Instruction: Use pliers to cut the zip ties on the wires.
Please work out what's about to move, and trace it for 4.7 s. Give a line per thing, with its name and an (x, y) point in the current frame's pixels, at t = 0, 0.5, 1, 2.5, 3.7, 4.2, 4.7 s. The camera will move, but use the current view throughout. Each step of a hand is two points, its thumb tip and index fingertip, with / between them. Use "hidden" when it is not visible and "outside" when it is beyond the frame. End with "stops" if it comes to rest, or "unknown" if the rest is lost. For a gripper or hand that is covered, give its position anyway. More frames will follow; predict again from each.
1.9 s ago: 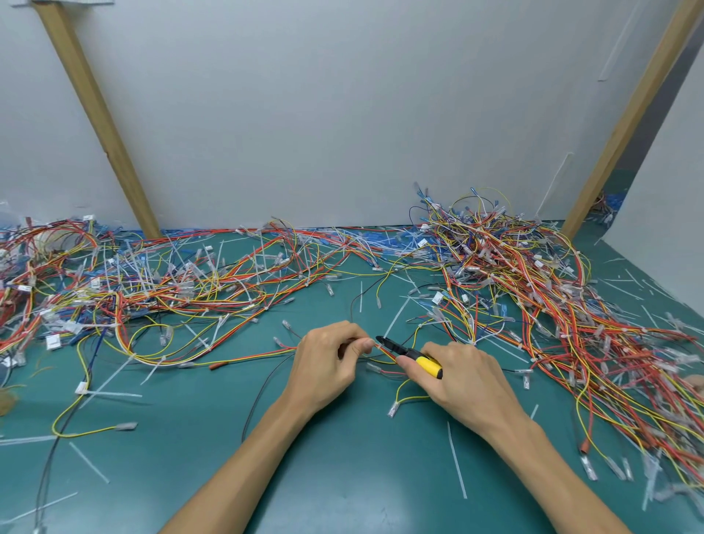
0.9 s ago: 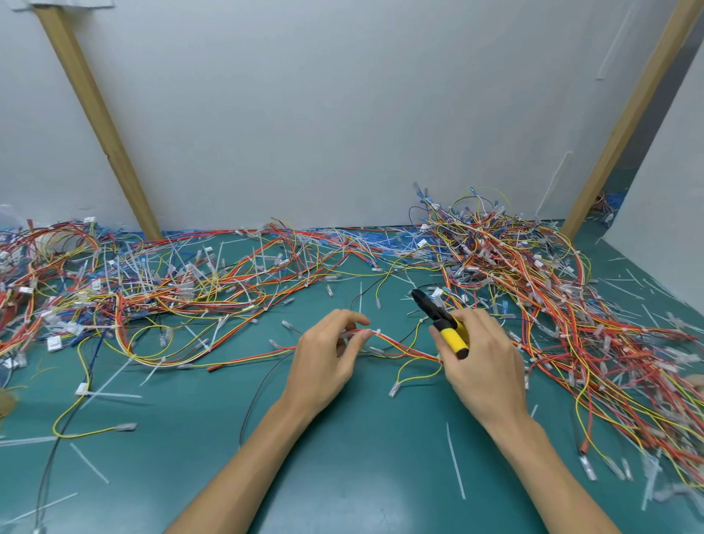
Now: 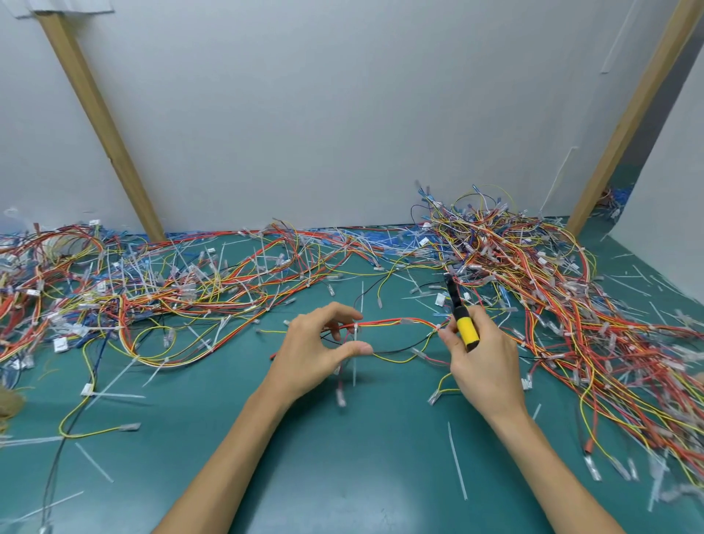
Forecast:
yellow and black cutting pliers: (462, 315) (470, 314) (452, 322) (395, 305) (393, 317) (391, 315) (384, 329)
multicolored wire harness: (401, 323) (406, 320) (402, 325) (366, 333) (365, 333) (364, 328) (365, 350)
left hand: (374, 347)/(362, 321) (356, 330)/(361, 316) (359, 332)/(358, 327) (347, 320)/(349, 328) (355, 333)/(359, 333) (365, 324)/(362, 326) (346, 317)/(343, 322)
right hand: (441, 327)/(451, 326) (447, 327)/(458, 331) (434, 336)/(443, 333) (375, 328)/(387, 328) (366, 332)/(381, 332) (363, 328)/(378, 331) (377, 334)/(384, 327)

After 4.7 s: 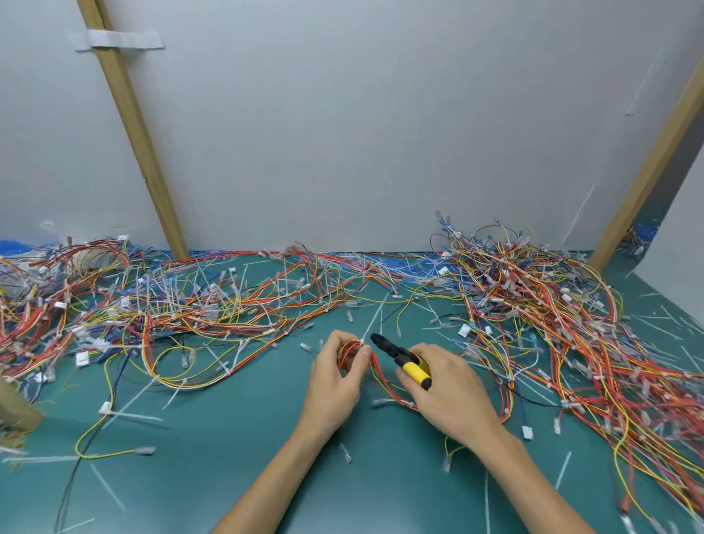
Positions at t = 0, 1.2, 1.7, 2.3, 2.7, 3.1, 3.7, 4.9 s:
yellow and black cutting pliers: (405, 362) (402, 373) (402, 372) (400, 372) (413, 357) (513, 351) (522, 363) (526, 359)
multicolored wire harness: (385, 383) (388, 392) (388, 393) (389, 393) (391, 396) (409, 411) (439, 404) (466, 388)
left hand: (367, 347)/(364, 353) (370, 361)/(369, 362) (370, 361)/(368, 363) (369, 361)/(367, 364) (352, 356)/(360, 350) (282, 407)/(303, 405) (421, 356)/(420, 338) (444, 272)/(452, 265)
right hand: (398, 367)/(405, 360) (398, 379)/(417, 389) (404, 382)/(419, 388) (402, 380)/(414, 385) (411, 367)/(425, 370) (493, 353)/(478, 351) (504, 365)/(483, 360) (501, 369)/(490, 360)

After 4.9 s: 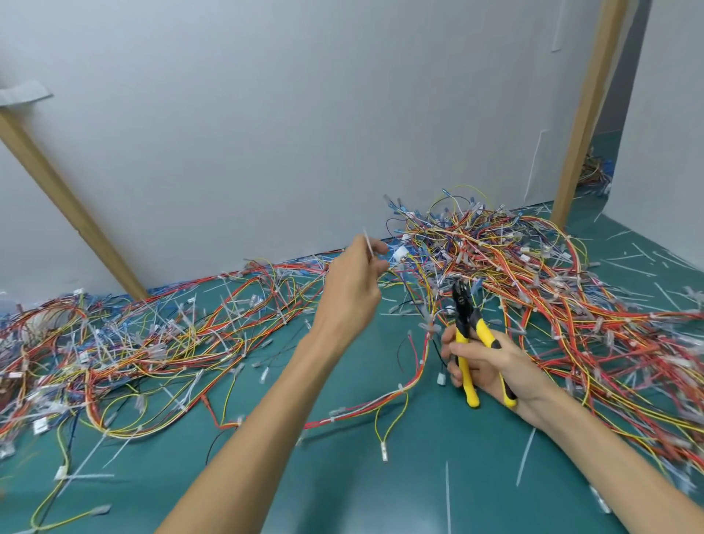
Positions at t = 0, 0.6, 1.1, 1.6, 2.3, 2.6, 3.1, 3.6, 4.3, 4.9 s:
yellow and black cutting pliers: (473, 336) (488, 328) (484, 332) (445, 304) (460, 342) (459, 339) (387, 283) (370, 366) (359, 363) (365, 359)
multicolored wire harness: (412, 380) (314, 203) (391, 419) (376, 428) (365, 369) (360, 375) (356, 382) (340, 391) stops
left hand: (375, 263)/(383, 254) (256, 11)/(276, 28) (331, 344)/(326, 348) (340, 333)/(344, 342) (351, 364)/(346, 354) (334, 363)/(336, 367) (333, 361)/(336, 365) (330, 359)/(332, 363) (330, 363)/(331, 373) (331, 361)/(333, 368)
right hand: (448, 352)/(441, 343) (469, 330)/(457, 322) (463, 324)/(454, 323) (402, 344)/(431, 318) (434, 343)/(439, 336) (438, 329)/(440, 331) (379, 307)/(373, 294) (379, 374)/(387, 361) (367, 366)/(378, 343) (366, 358)/(383, 345)

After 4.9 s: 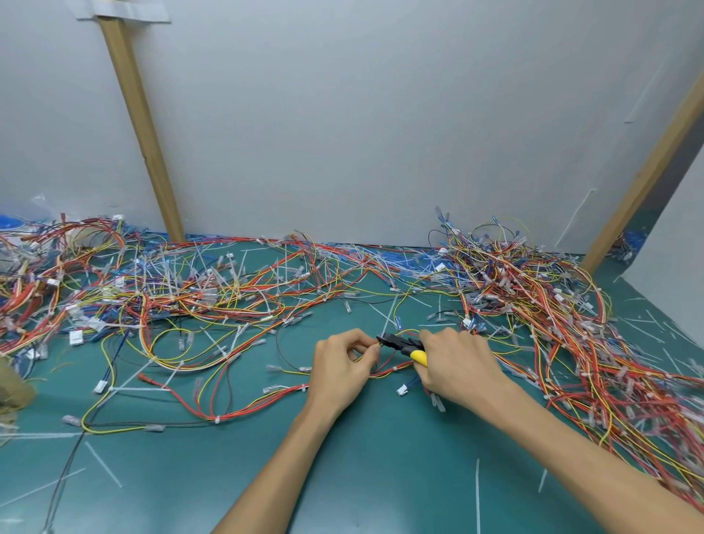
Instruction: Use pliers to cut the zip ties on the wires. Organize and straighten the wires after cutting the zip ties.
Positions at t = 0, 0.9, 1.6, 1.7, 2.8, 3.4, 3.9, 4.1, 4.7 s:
yellow and black cutting pliers: (411, 351) (414, 359) (450, 373) (475, 378) (484, 407) stops
multicolored wire harness: (382, 373) (385, 374) (386, 371) (386, 366) (387, 356) (385, 333) (387, 318) (388, 318) (398, 319)
left hand: (377, 345)/(379, 352) (378, 351)/(382, 358) (367, 334)/(371, 340) (360, 330)/(364, 334) (371, 331)/(374, 334) (362, 322)/(364, 326) (341, 314)/(337, 308) (340, 315)/(336, 308) (349, 322)/(349, 320)
right hand: (410, 351)/(426, 343) (419, 365)/(430, 366) (443, 381)/(459, 376) (462, 387)/(479, 383) (413, 328)/(408, 329) (398, 301)/(394, 296) (415, 262)/(380, 267) (443, 246)/(379, 265) (423, 295)/(396, 259)

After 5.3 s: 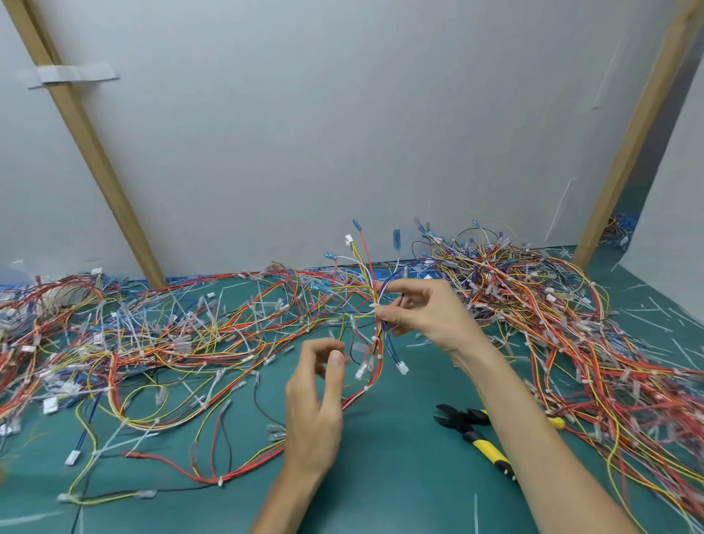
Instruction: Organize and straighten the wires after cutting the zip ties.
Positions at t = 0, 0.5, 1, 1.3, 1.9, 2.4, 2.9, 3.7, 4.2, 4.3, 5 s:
multicolored wire harness: (378, 352) (377, 363) (364, 377) (371, 371) (376, 369) (378, 369) (381, 359) (367, 372) (365, 367) (366, 366) (354, 382)
left hand: (339, 353)/(343, 347) (353, 365)/(364, 354) (344, 350)/(350, 353) (346, 357)/(342, 344) (303, 353)/(313, 346) (311, 354)/(314, 357) (268, 349)/(269, 349) (321, 370)/(329, 337) (340, 357)/(340, 352) (341, 358)/(339, 359) (335, 373)/(332, 382)
right hand: (374, 311)/(379, 290) (384, 316)/(370, 295) (364, 321)/(373, 312) (355, 338)/(351, 335) (369, 339)/(370, 336) (370, 343)/(370, 340) (372, 338)/(375, 335) (352, 354)/(362, 347) (350, 328)/(352, 346) (358, 326)/(359, 347) (354, 335)/(355, 345)

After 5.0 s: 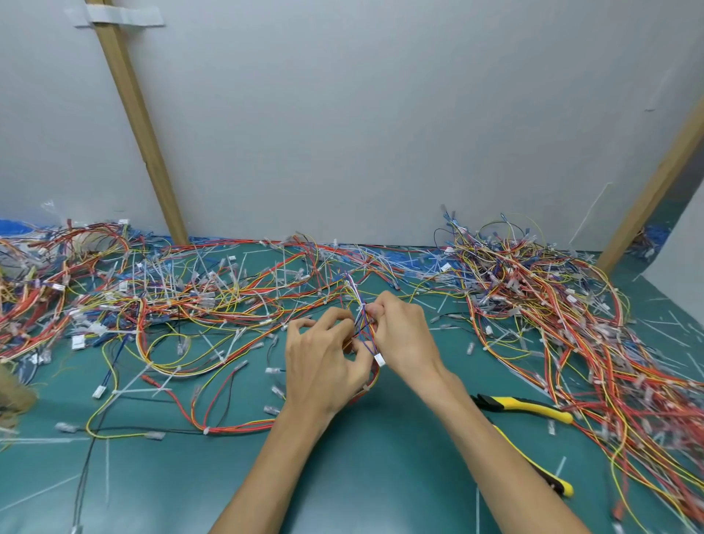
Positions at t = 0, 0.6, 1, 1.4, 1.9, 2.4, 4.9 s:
multicolored wire harness: (372, 355) (383, 369) (387, 349) (395, 323) (433, 309) (439, 317) (415, 324)
left hand: (355, 344)/(351, 351) (356, 355)/(360, 363) (363, 335)/(360, 332) (384, 338)/(369, 309) (408, 355)/(411, 357) (318, 293)/(329, 283) (414, 333)/(423, 332)
right hand: (375, 310)/(375, 320) (367, 317)/(377, 341) (380, 300)/(380, 323) (409, 277)/(399, 282) (449, 257)/(439, 251) (441, 272)/(430, 266) (434, 270)/(418, 264)

